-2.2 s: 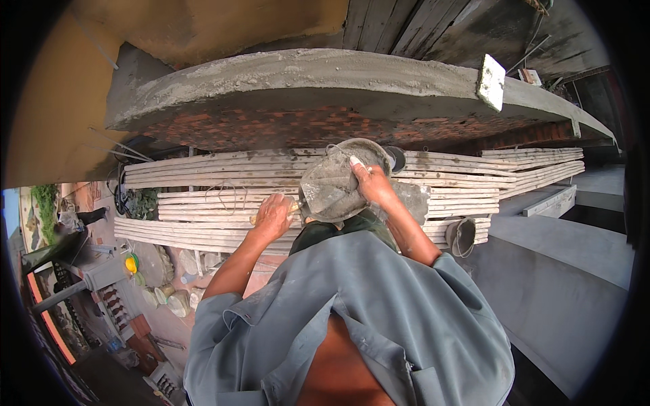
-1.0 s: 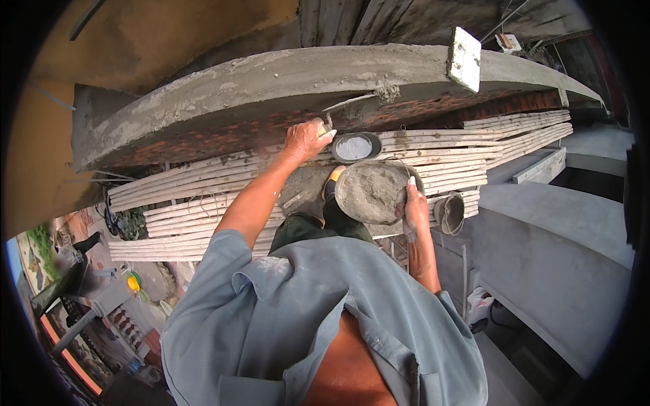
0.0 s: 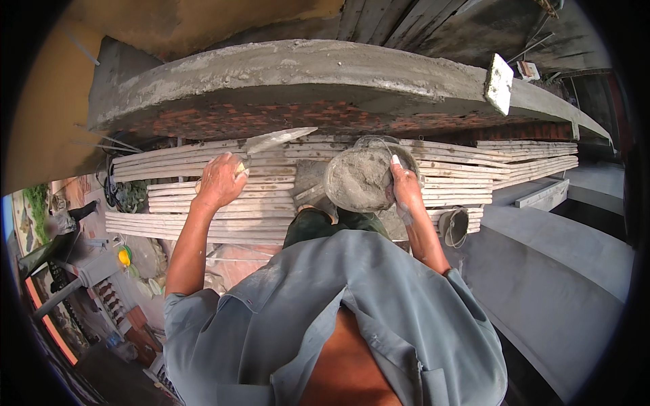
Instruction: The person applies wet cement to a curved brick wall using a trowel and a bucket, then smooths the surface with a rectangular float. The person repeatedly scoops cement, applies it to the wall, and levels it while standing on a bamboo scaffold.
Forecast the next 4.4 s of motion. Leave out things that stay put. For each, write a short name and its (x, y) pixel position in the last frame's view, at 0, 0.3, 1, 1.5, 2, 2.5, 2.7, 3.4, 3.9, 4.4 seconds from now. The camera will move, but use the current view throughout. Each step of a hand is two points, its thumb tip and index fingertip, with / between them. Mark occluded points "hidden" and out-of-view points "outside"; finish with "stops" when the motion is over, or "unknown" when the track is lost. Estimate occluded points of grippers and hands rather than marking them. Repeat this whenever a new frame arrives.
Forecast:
steel trowel with wooden handle: (262, 144) (326, 174) (338, 179) (257, 94) (205, 70) (254, 87) (288, 74) (354, 40) (389, 69) (377, 90)
bucket of cement mortar: (371, 179) (356, 174) (359, 172) (379, 163) (384, 164) (387, 164) (392, 164) (408, 169) (403, 168) (392, 169)
left hand: (243, 173)/(238, 166) (307, 192)/(304, 185) (327, 185)/(313, 188) (225, 114)/(213, 112) (202, 99)/(195, 102) (260, 104)/(255, 109) (293, 97)/(287, 104) (348, 82)/(334, 73) (376, 115)/(370, 103) (374, 115)/(367, 120)
right hand: (394, 158)/(390, 180) (377, 151)/(373, 178) (383, 149)/(383, 171) (402, 139)/(401, 158) (409, 139)/(406, 160) (410, 144)/(409, 163) (414, 147)/(411, 167) (426, 154)/(419, 173) (422, 157)/(414, 173) (419, 153)/(412, 172)

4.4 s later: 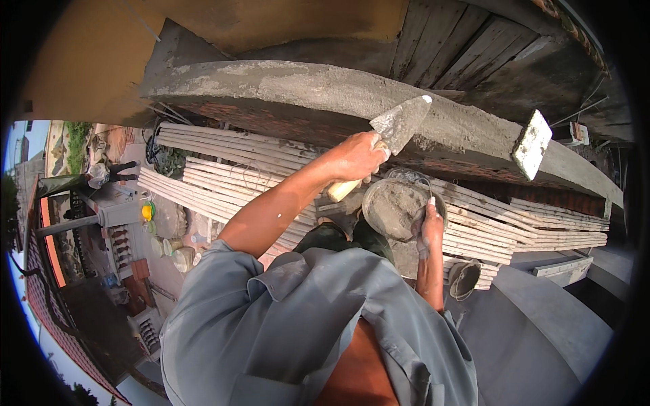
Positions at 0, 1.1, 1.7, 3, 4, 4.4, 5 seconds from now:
steel trowel with wooden handle: (392, 130) (247, 100) (180, 96) (287, 175) (274, 182) (274, 187) (283, 183)
bucket of cement mortar: (401, 208) (396, 200) (388, 202) (349, 187) (302, 192) stops
left hand: (382, 154)/(377, 157) (237, 117)/(235, 117) (172, 102)/(178, 107) (286, 205)/(282, 199) (289, 195)/(289, 193) (287, 194)/(286, 196) (295, 195)/(294, 194)
right hand: (432, 199)/(419, 216) (417, 184)/(409, 201) (403, 189)/(394, 209) (344, 168)/(340, 190) (306, 212)/(317, 214) (419, 242)/(418, 245) (401, 247)/(403, 250)

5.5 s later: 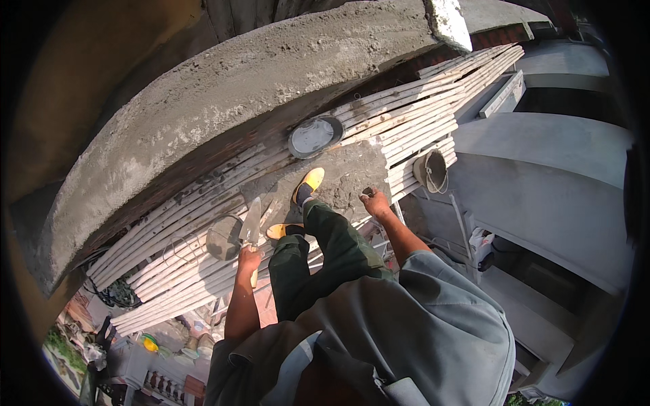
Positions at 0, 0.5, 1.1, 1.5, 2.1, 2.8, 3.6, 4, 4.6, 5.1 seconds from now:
steel trowel with wooden handle: (250, 229) (238, 244) (263, 229) (275, 209) (325, 73) (377, 14) stops
black bucket of water: (315, 137) (315, 137) hidden hidden (385, 162) (478, 146) (500, 111) (513, 112) (534, 116) (534, 133)
white rectangular foam float: (448, 20) (448, 20) (448, 20) (448, 20) (448, 20) (448, 20) (447, 10) (505, 77) (478, 131) (493, 141)
left hand: (260, 253)/(255, 251) (252, 271)/(247, 271) (277, 259)/(273, 260) (291, 248)/(282, 246) (305, 126)/(293, 100) outside (452, 37)/outside (504, 84)/(506, 64) (474, 136)/(484, 128) (493, 152)/(494, 138)
right hand: (360, 196)/(366, 191) (353, 146)/(364, 144) (326, 131)/(340, 126) (318, 148)/(323, 148) (400, 158)/(396, 166) (507, 155)/(500, 161) (531, 126)/(525, 128) (536, 117)/(531, 123) (547, 122)/(542, 126) (550, 139)/(545, 140)

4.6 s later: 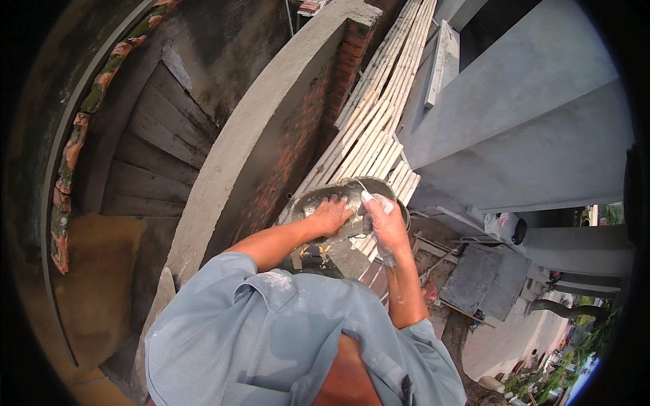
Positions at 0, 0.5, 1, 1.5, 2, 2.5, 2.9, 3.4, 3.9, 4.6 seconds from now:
black bucket of water: (340, 208) (371, 207) (396, 204) (397, 203) (384, 199) (382, 195) (383, 192) (378, 194) (375, 198) (373, 197)
white rectangular foam float: (345, 215) (363, 215) (351, 173) (288, 74) (313, 28) (328, 21) (323, 27) (282, 73) (295, 57) (313, 45)
left hand: (337, 229)/(352, 206) (362, 233)/(370, 206) (351, 188)/(360, 157) (304, 76)/(300, 58) (330, 25)/(321, 17) (344, 19)/(336, 11) (337, 23)/(332, 14) (302, 61)/(303, 44) (315, 48)/(314, 34) (330, 39)/(328, 26)
right hand: (364, 197)/(360, 207) (406, 189)/(400, 194) (435, 195)/(428, 203) (436, 201)/(429, 210) (421, 207)/(414, 211) (415, 207)/(410, 211) (415, 203)/(410, 208) (408, 204)/(403, 209) (404, 212)/(399, 214) (402, 209)/(397, 212)

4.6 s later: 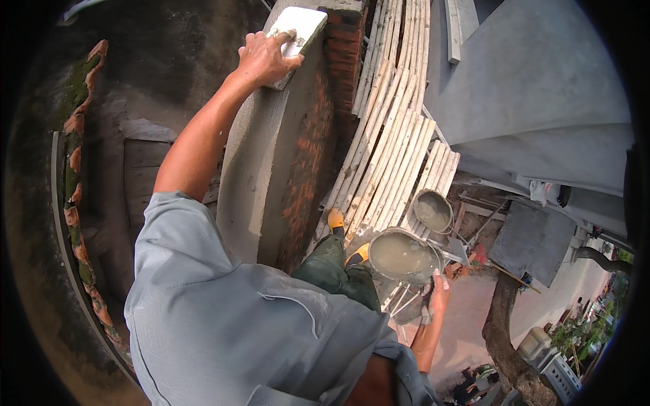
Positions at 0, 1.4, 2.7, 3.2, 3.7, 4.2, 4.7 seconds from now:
black bucket of water: (404, 257) (405, 253) (402, 267) (409, 273) (401, 264) (402, 265) (421, 261)
white rectangular foam float: (291, 42) (272, 59) (232, 289) (249, 199) (227, 332) (236, 224) (247, 147)
left hand: (299, 60)/(290, 36) (284, 72)/(271, 47) (250, 303)/(223, 280) (280, 217)/(250, 196) (247, 333)/(220, 330) (260, 241)/(233, 219) (265, 166)/(244, 139)
right hand: (436, 272)/(431, 273) (433, 268)/(429, 267) (431, 265)/(428, 270) (446, 266)/(440, 268) (431, 253)/(426, 249) (434, 259)/(429, 257) (458, 257)/(454, 261)

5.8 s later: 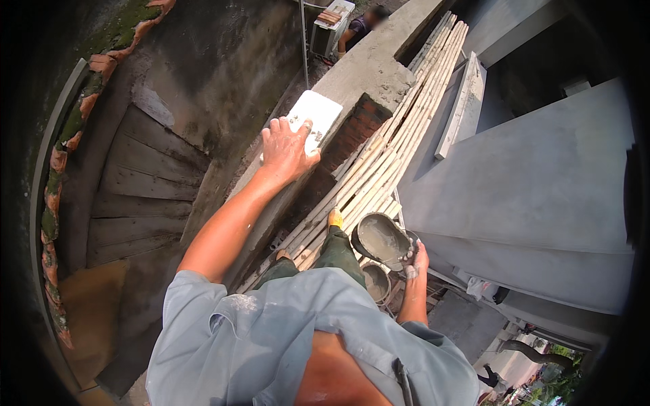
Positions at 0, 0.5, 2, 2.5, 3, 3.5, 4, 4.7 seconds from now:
black bucket of water: (385, 240) (392, 225) (412, 208) (416, 187) (429, 185) (430, 183) (420, 175) (422, 190)
white rectangular foam float: (308, 126) (364, 61) (391, 209) (396, 204) (414, 133) (381, 86) (394, 72) (390, 26)
left hand: (314, 154)/(309, 123) (372, 78)/(364, 58) (391, 226)/(395, 209) (394, 215)/(399, 204) (408, 155)/(418, 130) (381, 105)/(381, 83) (394, 91)/(392, 71) (395, 40)/(388, 26)
right hand: (419, 240)/(414, 247) (420, 227)/(416, 231) (441, 205)/(431, 206) (450, 187)/(442, 191) (460, 183)/(453, 187) (459, 182)/(452, 184) (449, 174)/(442, 176) (446, 193)/(439, 195)

